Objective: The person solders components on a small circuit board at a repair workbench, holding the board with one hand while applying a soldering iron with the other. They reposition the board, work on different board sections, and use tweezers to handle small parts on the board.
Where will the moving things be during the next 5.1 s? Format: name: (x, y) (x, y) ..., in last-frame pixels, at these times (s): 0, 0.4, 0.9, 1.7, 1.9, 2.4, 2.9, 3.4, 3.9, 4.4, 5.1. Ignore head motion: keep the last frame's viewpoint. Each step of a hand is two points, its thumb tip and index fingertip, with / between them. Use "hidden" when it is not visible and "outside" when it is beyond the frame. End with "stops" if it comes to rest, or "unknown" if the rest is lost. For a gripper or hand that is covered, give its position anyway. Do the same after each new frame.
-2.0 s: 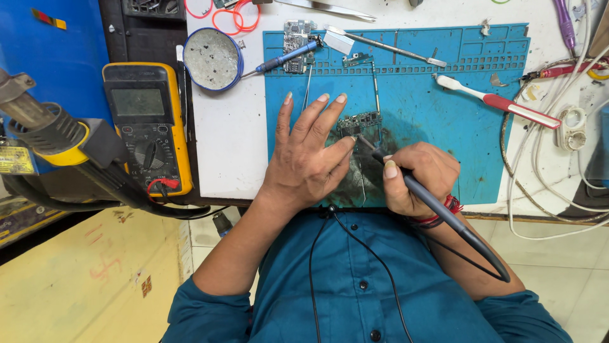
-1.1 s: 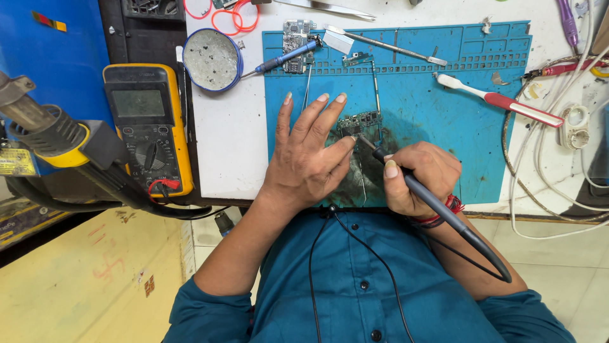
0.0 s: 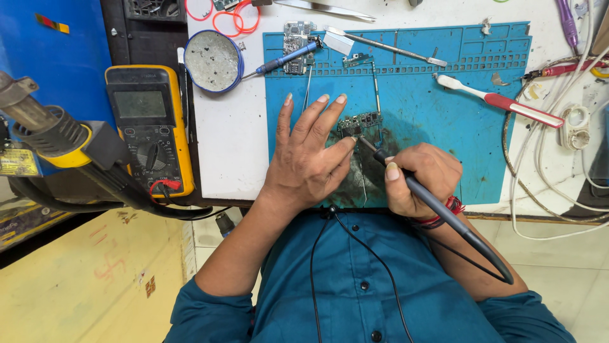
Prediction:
soldering iron: (421, 191) (420, 191) (417, 190) (417, 189) (417, 189) (416, 188) (416, 187) (427, 177) (439, 167) (420, 182) (409, 175)
left hand: (350, 154)/(349, 142) (350, 154)/(349, 142) (348, 153)/(347, 143) (347, 153)/(346, 142) (347, 153)/(346, 141) (347, 153)/(346, 141) (348, 151)/(346, 139) (349, 152)/(341, 137) (345, 147)/(358, 119) (353, 154)/(339, 114) (351, 151)/(333, 116)
right hand: (389, 161)/(398, 161) (387, 161)/(396, 163) (387, 160)/(396, 163) (386, 159)/(395, 161) (386, 158)/(394, 159) (386, 157)/(393, 159) (386, 157)/(393, 159) (403, 153)/(410, 143) (414, 152)/(425, 136) (385, 155)/(392, 153) (376, 151)/(386, 150)

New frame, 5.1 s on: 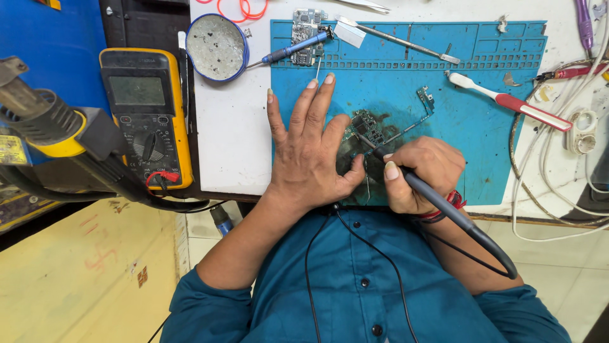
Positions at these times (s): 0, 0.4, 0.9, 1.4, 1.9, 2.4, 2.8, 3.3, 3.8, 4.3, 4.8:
soldering iron: (421, 187) (421, 187) (421, 186) (422, 184) (420, 182) (422, 180) (420, 176) (419, 180) (417, 180) (417, 172) (416, 168)
green circuit board with long arm: (365, 131) (365, 130) (365, 129) (365, 127) (365, 126) (364, 123) (369, 125) (367, 136) (365, 127) (365, 120) (366, 117)
left hand: (361, 158)/(345, 122) (361, 158)/(344, 120) (363, 160)/(345, 119) (363, 158)/(345, 118) (361, 156)/(344, 115) (362, 153)/(346, 111) (366, 157)/(348, 110) (364, 166)/(345, 122) (362, 157)/(344, 111) (362, 151)/(343, 104) (361, 147)/(342, 102)
right hand: (388, 161)/(398, 160) (389, 161)/(398, 161) (389, 160)/(399, 159) (389, 157)/(398, 157) (388, 155)/(397, 155) (388, 153)/(397, 152) (392, 155)/(397, 155) (392, 160)/(397, 163) (390, 157)/(394, 158) (390, 147)/(396, 150) (390, 144)/(394, 148)

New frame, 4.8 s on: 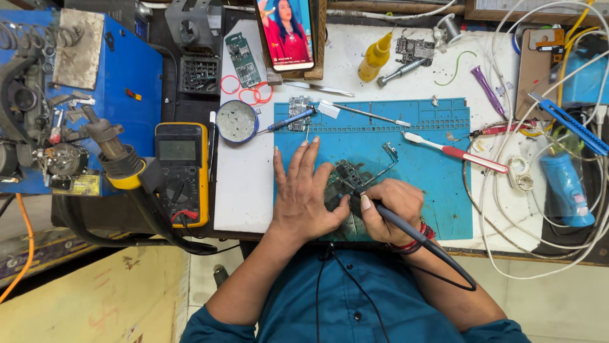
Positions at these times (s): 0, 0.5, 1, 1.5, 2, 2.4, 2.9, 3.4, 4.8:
soldering iron: (386, 212) (388, 215) (387, 214) (385, 211) (384, 210) (385, 212) (383, 211) (402, 211) (394, 211)
right hand: (365, 195)/(369, 198) (364, 195)/(370, 198) (364, 194)/(369, 197) (362, 191)/(368, 194) (362, 192)/(366, 195) (362, 193)/(366, 195) (361, 193)/(366, 194) (377, 191)/(383, 195) (368, 190)/(374, 193)

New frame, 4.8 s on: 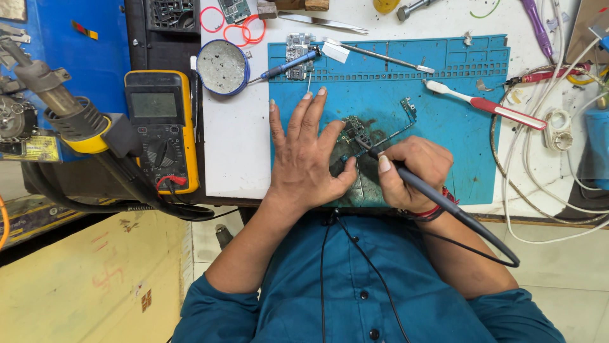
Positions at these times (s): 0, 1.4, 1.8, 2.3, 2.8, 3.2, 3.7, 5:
soldering iron: (412, 179) (408, 184) (405, 183) (407, 188) (407, 193) (407, 186) (407, 179) (407, 173)
right hand: (382, 155)/(389, 157) (379, 159)/(384, 160) (379, 159)/(385, 162) (379, 163)/(384, 164) (378, 169)/(383, 172) (379, 164)/(384, 166) (381, 156)/(386, 157) (381, 149)/(385, 152)

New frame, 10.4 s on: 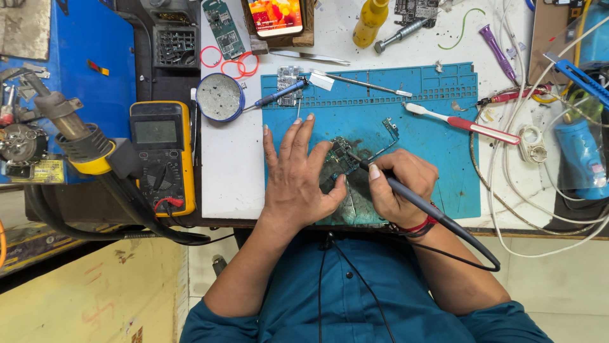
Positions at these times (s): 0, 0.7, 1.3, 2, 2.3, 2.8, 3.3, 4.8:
soldering iron: (399, 188) (398, 186) (397, 186) (400, 174) (386, 174) (363, 176) (367, 178) (419, 35)
metal tweezers: (298, 110) (298, 110) (298, 110) (291, 128) (281, 132) (262, 138) (299, 89) (330, 169)
left hand: (342, 179)/(327, 145) (342, 178)/(326, 145) (340, 178)/(326, 143) (291, 155)/(281, 137) (274, 151)/(270, 144) (274, 152)/(272, 142) (305, 103)/(279, 107) (349, 182)/(331, 135)
right hand: (373, 164)/(377, 168) (372, 164)/(376, 167) (371, 164)/(375, 167) (376, 154)/(389, 141) (372, 162)/(369, 145) (345, 178)/(346, 147) (348, 177)/(352, 148) (417, 30)/(423, 7)

